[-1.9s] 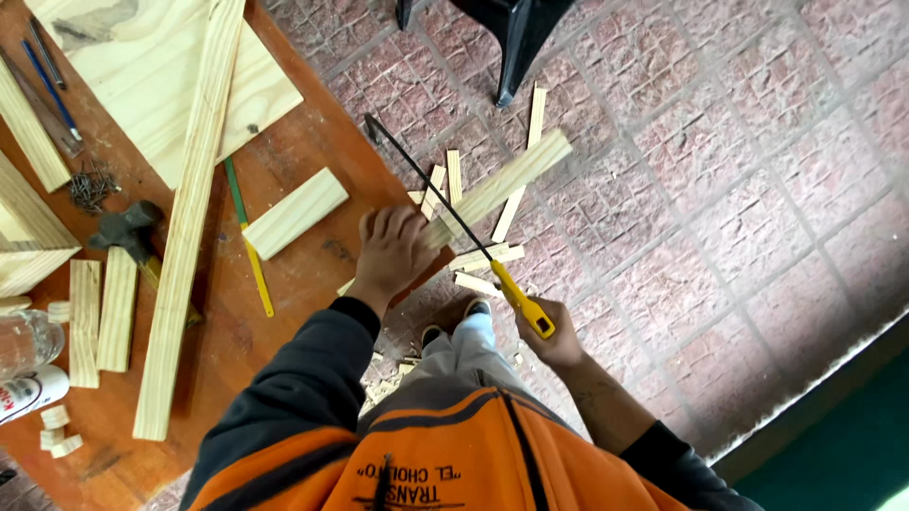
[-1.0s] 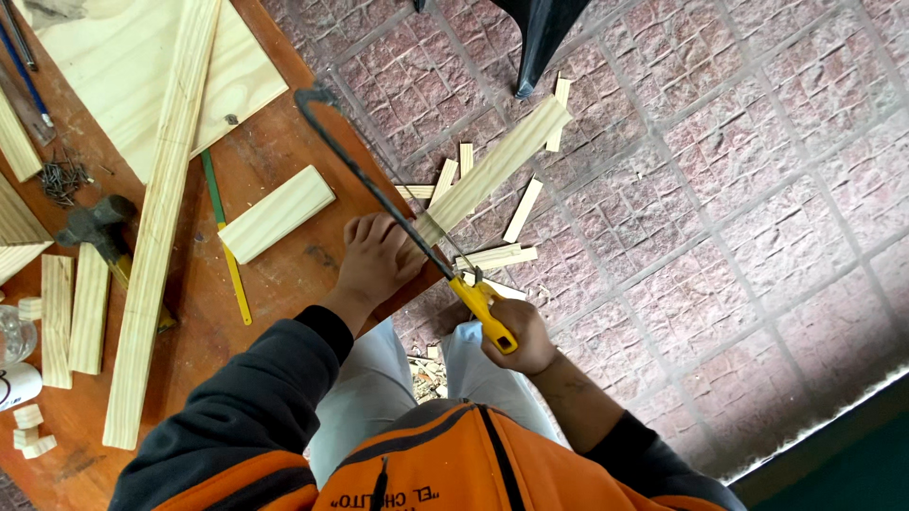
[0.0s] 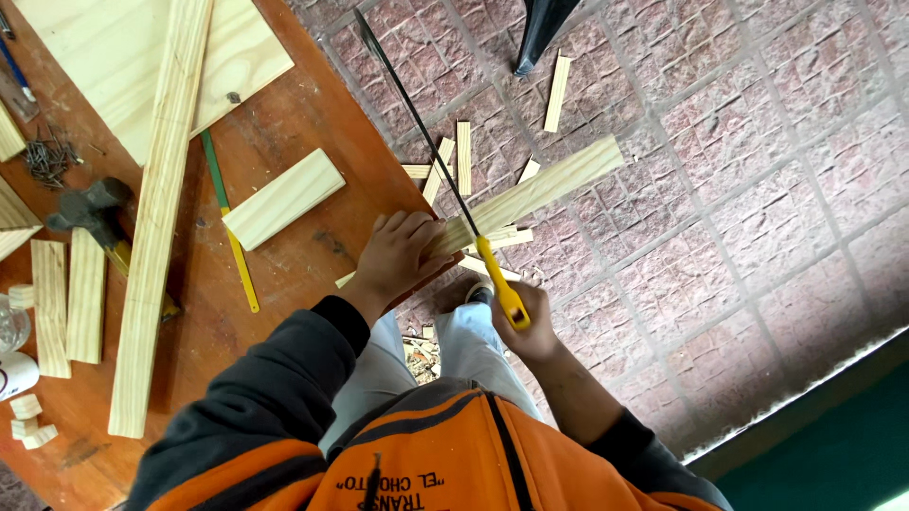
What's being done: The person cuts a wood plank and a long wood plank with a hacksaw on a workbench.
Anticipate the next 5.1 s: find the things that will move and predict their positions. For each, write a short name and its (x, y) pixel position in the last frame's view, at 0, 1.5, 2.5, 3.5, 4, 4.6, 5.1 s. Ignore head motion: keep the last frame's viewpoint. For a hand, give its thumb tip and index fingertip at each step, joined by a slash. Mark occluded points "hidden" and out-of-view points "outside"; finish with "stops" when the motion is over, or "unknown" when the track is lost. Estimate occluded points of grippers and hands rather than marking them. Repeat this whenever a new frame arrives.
hacksaw with yellow handle: (463, 210) (482, 226) (493, 218) (473, 225) (466, 213) (456, 206) (487, 238)
left hand: (452, 256)/(441, 226) (449, 256)/(443, 227) (450, 264)/(448, 236) (451, 241)/(438, 233) (449, 237)/(441, 226) (450, 239)/(441, 229) (454, 270)/(444, 242)
right hand: (492, 302)/(497, 313) (510, 312)/(523, 302) (509, 322)/(511, 338) (512, 325)/(517, 335) (504, 297)/(510, 310) (502, 295)/(499, 295) (517, 337)/(520, 350)

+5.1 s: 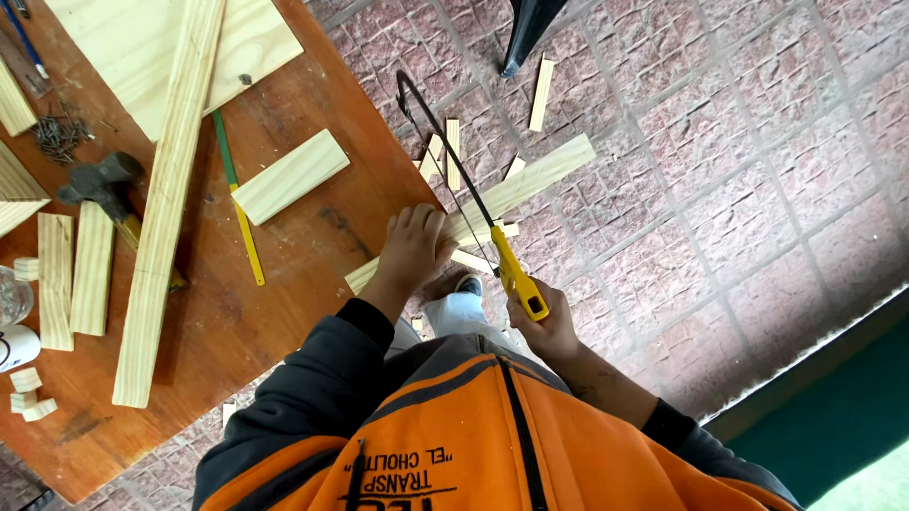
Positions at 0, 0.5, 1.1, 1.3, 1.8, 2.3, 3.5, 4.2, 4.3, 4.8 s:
hacksaw with yellow handle: (483, 213) (487, 205) (453, 190) (464, 194) (456, 183) (487, 243) (506, 279) (524, 294) (528, 291) (521, 286)
wood plank: (470, 217) (474, 212) (473, 212) (473, 210) (475, 209) (476, 209) (470, 183) stops
left hand: (449, 248)/(440, 222) (449, 248)/(439, 222) (447, 246)/(439, 225) (450, 245)/(438, 223) (449, 246)/(438, 224) (451, 244)/(438, 223) (445, 221)/(429, 201) stops
right hand: (509, 303)/(512, 314) (518, 294)/(519, 309) (485, 270)/(487, 278) (500, 275)/(502, 287) (493, 270)/(494, 273) (518, 315)/(518, 323) (551, 365)/(552, 361) (570, 372)/(567, 374) (574, 375)/(570, 378) (563, 364)/(567, 368)

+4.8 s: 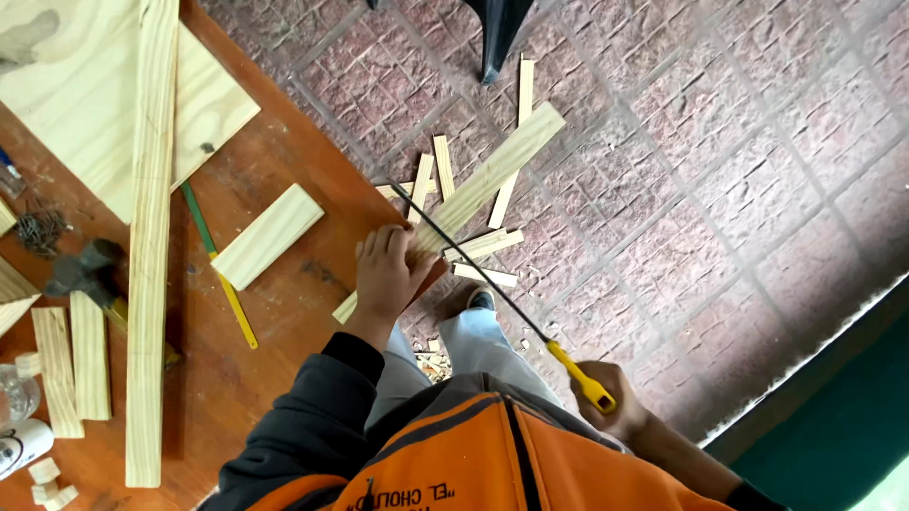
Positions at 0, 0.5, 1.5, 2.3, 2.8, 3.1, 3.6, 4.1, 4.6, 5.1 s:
hacksaw with yellow handle: (520, 314) (509, 287) (485, 259) (469, 234) (420, 199) (433, 214) (380, 157) (380, 164) (370, 168) (391, 167)
right hand: (574, 394)/(579, 397) (558, 368)/(557, 349) (528, 338)/(532, 313) (509, 322)/(513, 327) (463, 260)/(472, 258) (481, 278)/(498, 283) (410, 204)/(415, 202) (409, 219)/(425, 220) (401, 224)/(419, 223) (361, 143)/(386, 161)

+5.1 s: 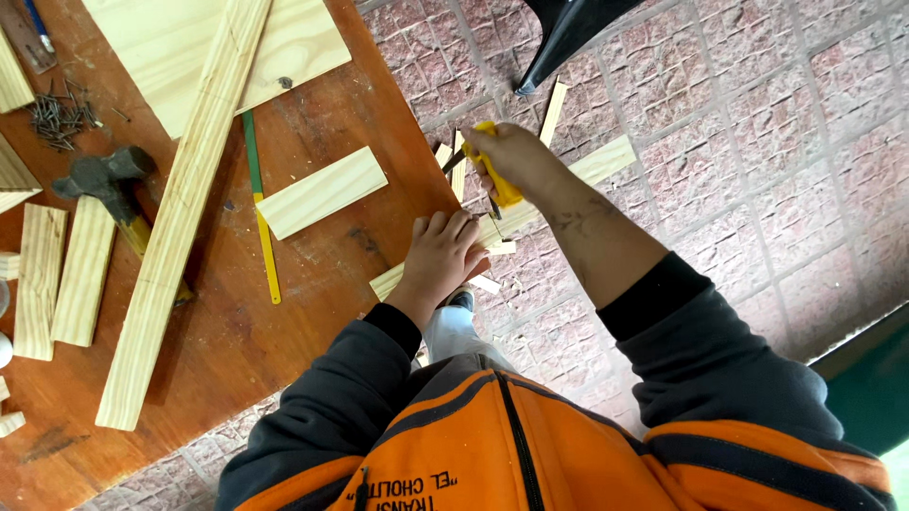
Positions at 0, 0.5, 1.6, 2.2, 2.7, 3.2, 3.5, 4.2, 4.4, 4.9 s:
hacksaw with yellow handle: (480, 159) (515, 151) (526, 239) (571, 273) (497, 183) (544, 196) (511, 205) (551, 206) (553, 205) (512, 222)
wood plank: (501, 221) (502, 224) (503, 221) (502, 220) (499, 219) (434, 260) (432, 260) (406, 269) (382, 277) (336, 271)
left hand: (483, 251)/(476, 223) (485, 251)/(474, 222) (481, 252)/(472, 223) (482, 252)/(470, 227) (481, 248)/(468, 223) (481, 249)/(469, 225) (479, 254)/(469, 222) (418, 288)/(410, 254) (394, 289)/(383, 261) (336, 268)/(354, 253)
right hand: (462, 128)/(473, 151) (541, 172)/(540, 173) (562, 328)/(565, 330) (616, 365)/(618, 384) (524, 258)/(524, 262) (558, 271)/(553, 272) (543, 289)/(546, 297) (573, 297)/(573, 307) (573, 294)/(574, 303) (549, 304)/(553, 316)

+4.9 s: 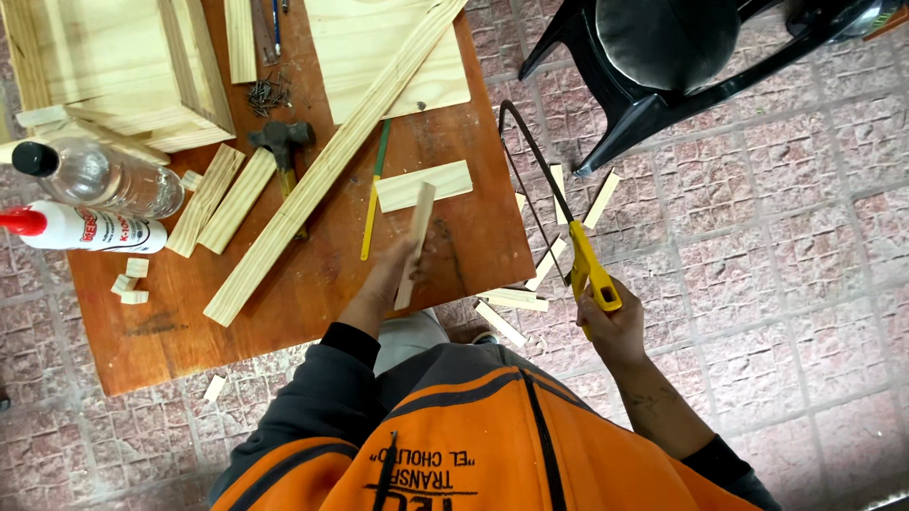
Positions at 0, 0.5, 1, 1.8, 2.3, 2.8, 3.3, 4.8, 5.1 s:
hacksaw with yellow handle: (565, 224) (549, 202) (529, 167) (548, 172) (689, 194) (655, 214) (593, 241) (572, 269) (570, 251)
wood plank: (415, 246) (311, 277) (211, 219) stops
long wood plank: (341, 149) (341, 149) (341, 149) (376, 169) (407, 242) (427, 262) (428, 279) (438, 267) (434, 265)
left hand: (419, 238)/(433, 235) (327, 287)/(304, 260) (249, 225)/(222, 209) (298, 284)/(283, 266) (310, 327)/(292, 301) (305, 335)/(300, 308) (285, 332)/(273, 302) (520, 266)/(532, 238) (520, 266)/(531, 238)
right hand: (582, 295)/(585, 305) (566, 273)/(568, 281) (551, 244)/(551, 250) (569, 251)/(567, 260) (670, 261)/(674, 270) (649, 284)/(650, 292) (597, 315)/(599, 323) (588, 347)/(589, 365) (583, 325)/(581, 344)

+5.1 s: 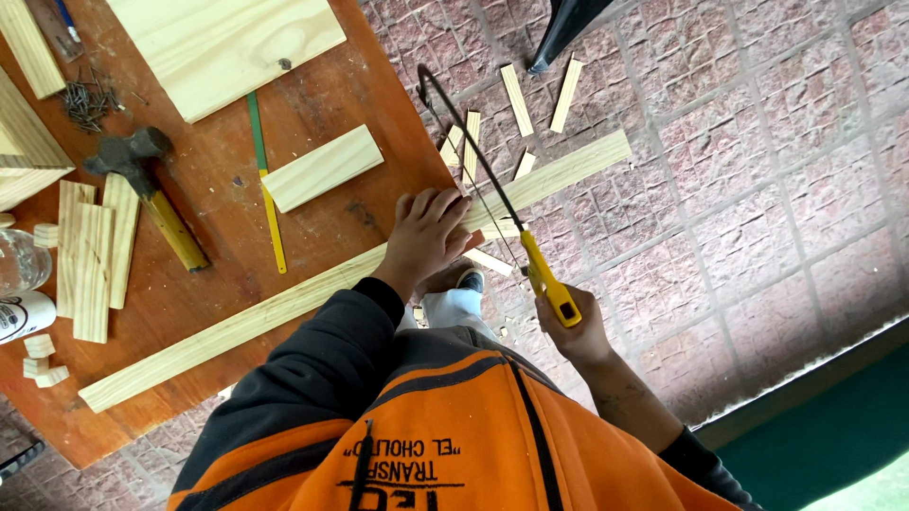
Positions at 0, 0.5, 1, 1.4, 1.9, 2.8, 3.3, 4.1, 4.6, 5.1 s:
hacksaw with yellow handle: (511, 216) (481, 159) (524, 266) (500, 213) (514, 229) (511, 217) (514, 227) (502, 202) (502, 191) (498, 184)
right hand: (539, 300)/(541, 321) (504, 245)/(508, 264) (551, 341)/(553, 352) (518, 293)/(520, 304) (532, 314)/(533, 329) (529, 303)/(532, 319) (528, 311)/(529, 329) (516, 272)/(520, 288) (507, 263)/(512, 277) (507, 259)/(514, 279)

